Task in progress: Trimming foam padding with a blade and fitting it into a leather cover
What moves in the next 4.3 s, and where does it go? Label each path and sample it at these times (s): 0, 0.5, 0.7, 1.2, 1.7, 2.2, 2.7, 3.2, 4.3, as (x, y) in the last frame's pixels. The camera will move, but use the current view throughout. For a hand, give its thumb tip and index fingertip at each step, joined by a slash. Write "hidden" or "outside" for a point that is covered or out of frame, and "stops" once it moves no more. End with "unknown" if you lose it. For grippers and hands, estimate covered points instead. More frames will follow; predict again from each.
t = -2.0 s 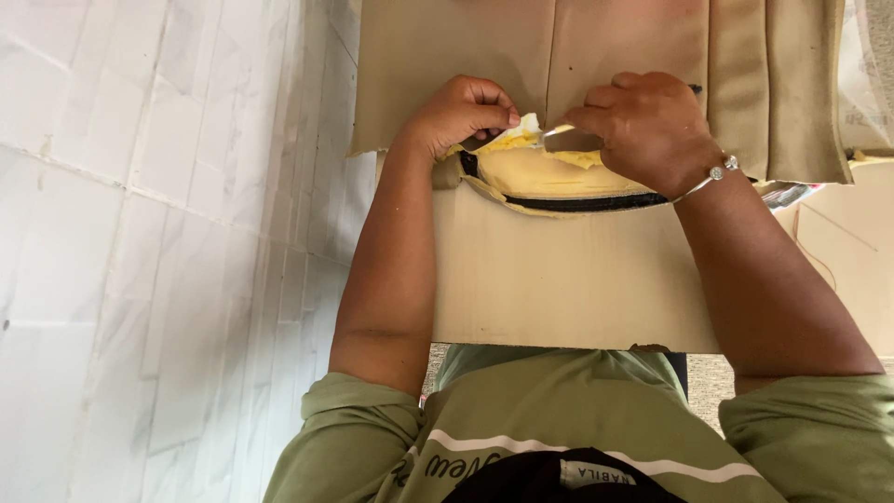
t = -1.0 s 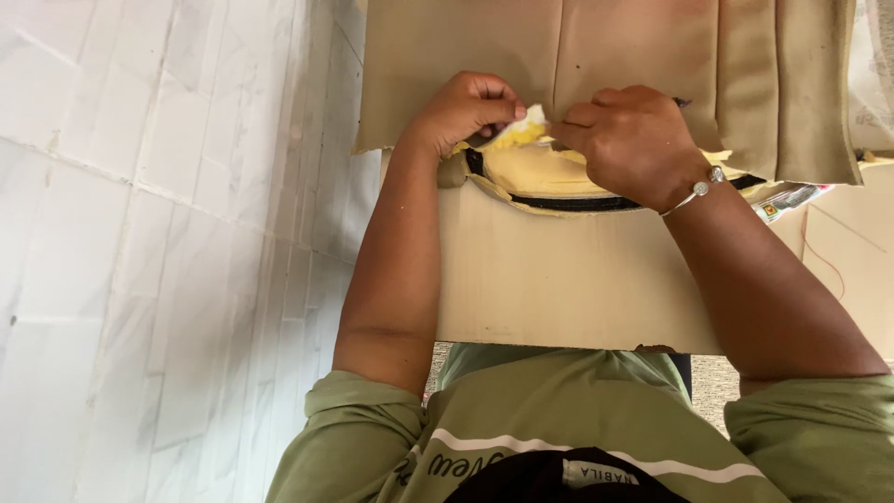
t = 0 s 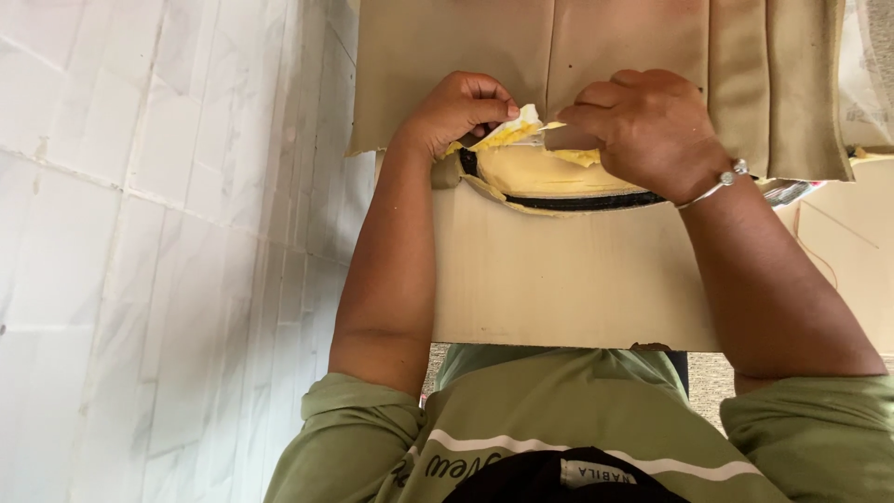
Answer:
yellow utility knife: (562, 126) (552, 133) (545, 138) (555, 134) (559, 137) (574, 137) (581, 129) (549, 136) (557, 134)
left hand: (517, 112)/(513, 117) (521, 123)/(517, 124) (520, 129)/(516, 129) (521, 125)/(518, 127) (521, 131)/(519, 135) (523, 127)/(515, 125) (523, 124)/(518, 126) stops
right hand: (606, 122)/(563, 116) (585, 126)/(551, 130) (573, 124)/(544, 127) (590, 129)/(552, 135) (606, 128)/(562, 127) (598, 145)/(573, 132) (614, 127)/(580, 119) (589, 127)/(561, 130) (598, 122)/(570, 131)

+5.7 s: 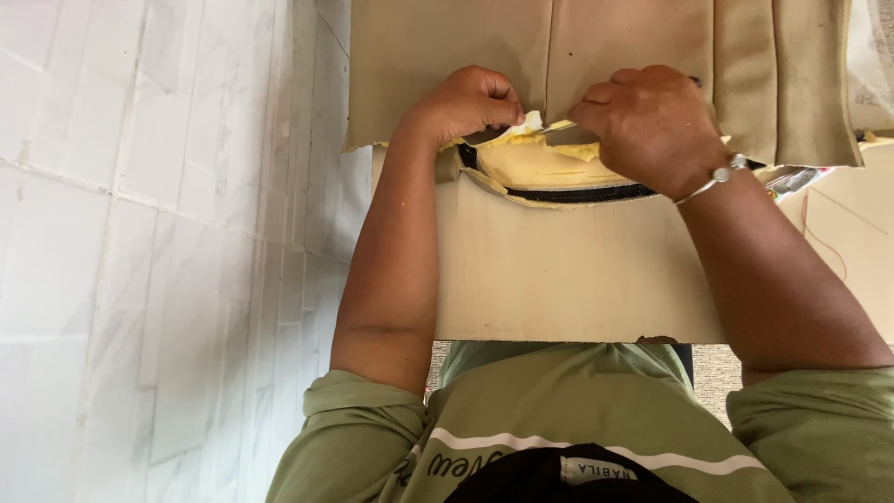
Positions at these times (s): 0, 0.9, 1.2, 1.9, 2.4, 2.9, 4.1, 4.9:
yellow utility knife: (566, 126) (553, 127) (578, 123) (558, 125) (565, 122) (579, 113) (576, 128) (567, 140)
right hand: (614, 118)/(575, 118) (600, 119)/(558, 124) (627, 118)/(583, 114) (599, 121)/(561, 116) (613, 115)/(572, 115) (624, 109)/(582, 106) (627, 119)/(587, 119) (608, 135)/(564, 131)

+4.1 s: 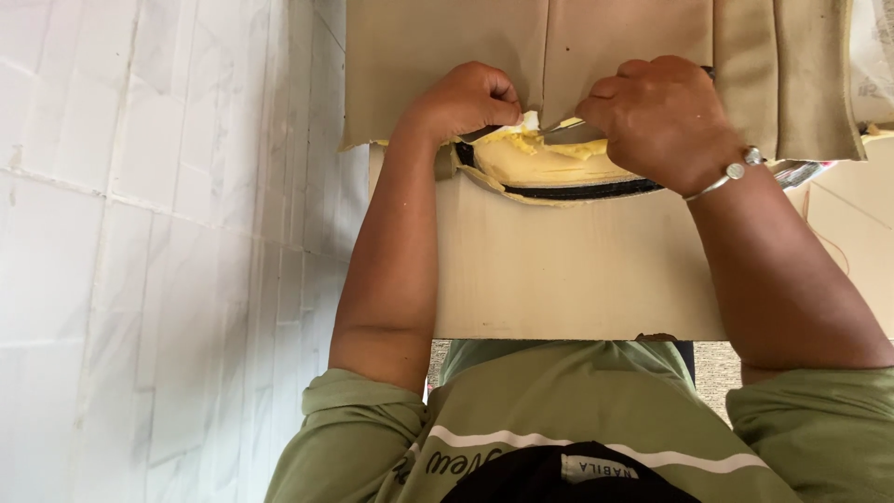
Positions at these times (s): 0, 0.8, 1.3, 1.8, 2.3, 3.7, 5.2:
right hand: (626, 114)/(585, 114) (607, 130)/(562, 126) (602, 125)/(561, 125) (619, 119)/(588, 118) (623, 111)/(585, 110) (613, 110)/(592, 125) (616, 125)/(576, 123)

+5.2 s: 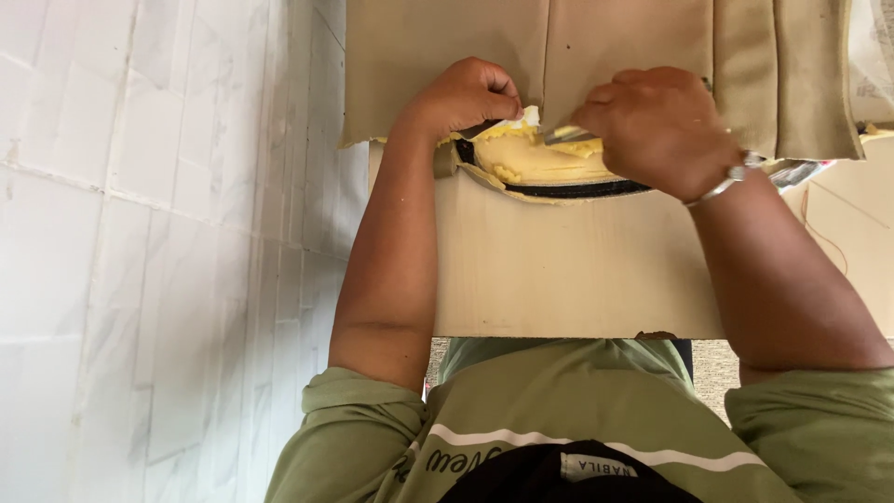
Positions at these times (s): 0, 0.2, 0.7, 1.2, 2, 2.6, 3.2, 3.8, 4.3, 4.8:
yellow utility knife: (576, 134) (575, 120) (572, 115) outside (682, 43) (692, 48) (665, 87) (650, 102) (633, 104) (630, 106)
tan foam-backed leather seat cover: (583, 66) (582, 65) (585, 60) (598, 43) (623, 51) (626, 52) (621, 53) (619, 50) (614, 55) (615, 57)
left hand: (516, 112)/(514, 115) (516, 111)/(513, 115) (517, 110)/(515, 115) (551, 148)/(544, 117) (587, 56)/(572, 62) (602, 79)/(584, 55) (587, 131)/(586, 115) (590, 87)/(586, 91) stops
right hand: (617, 122)/(577, 119) (614, 121)/(587, 115) (620, 119)/(586, 116) (723, 16)/outside (699, 63)/(681, 46) (696, 65)/(685, 34) (679, 98)/(667, 90) (671, 119)/(652, 104) (664, 115)/(639, 102) (658, 114)/(644, 103)

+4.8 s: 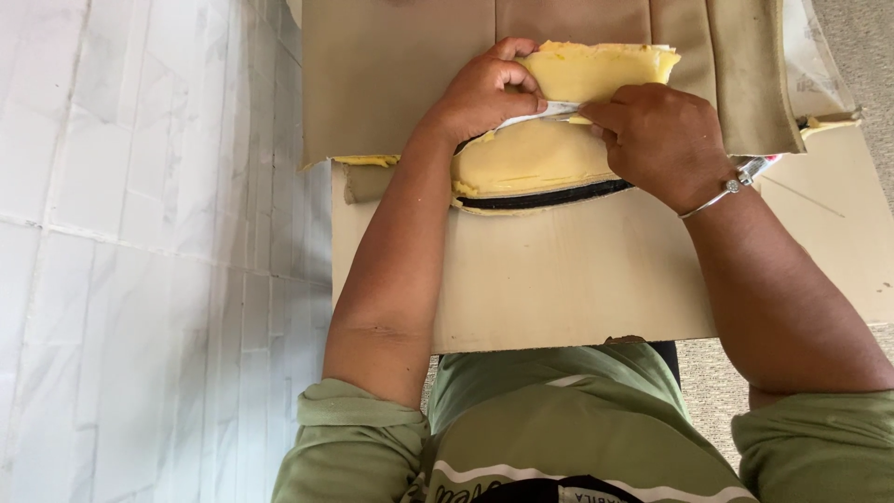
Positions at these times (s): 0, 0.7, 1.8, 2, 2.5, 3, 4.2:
yellow utility knife: (578, 119) (579, 118) (606, 106) (586, 110) (580, 113) (609, 108) (562, 119)
right hand: (606, 125)/(592, 116) (606, 125)/(593, 119) (637, 118)/(618, 109) (621, 118)/(599, 113) (616, 117)/(598, 110) (634, 123)/(619, 106) (606, 122)/(582, 121)

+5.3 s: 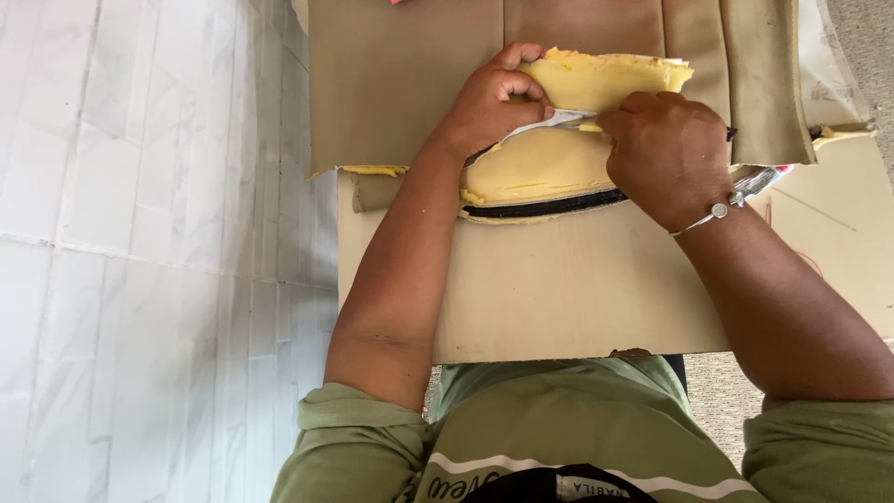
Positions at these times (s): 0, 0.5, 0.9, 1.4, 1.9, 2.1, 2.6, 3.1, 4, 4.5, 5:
yellow utility knife: (590, 126) (608, 124) (598, 123) (604, 119) (622, 121) (624, 118) (597, 122) (598, 122) (627, 116) (626, 126) (603, 122)
left hand: (550, 111)/(547, 112) (548, 104)/(544, 110) (549, 105)/(545, 109) (550, 105)/(545, 112) (562, 129)/(542, 122) (561, 111)/(545, 115) (562, 98)/(547, 106) (563, 98)/(546, 107) (559, 94)/(544, 107) (567, 128)/(549, 120) (561, 96)/(546, 105)
right hand: (634, 144)/(621, 140) (642, 133)/(632, 139) (631, 130)/(621, 131) (646, 132)/(630, 135) (645, 134)/(643, 136) (648, 132)/(650, 139) (627, 133)/(616, 130) (639, 129)/(626, 136) (666, 141)/(655, 138) (648, 138)/(651, 140) (632, 134)/(623, 129)

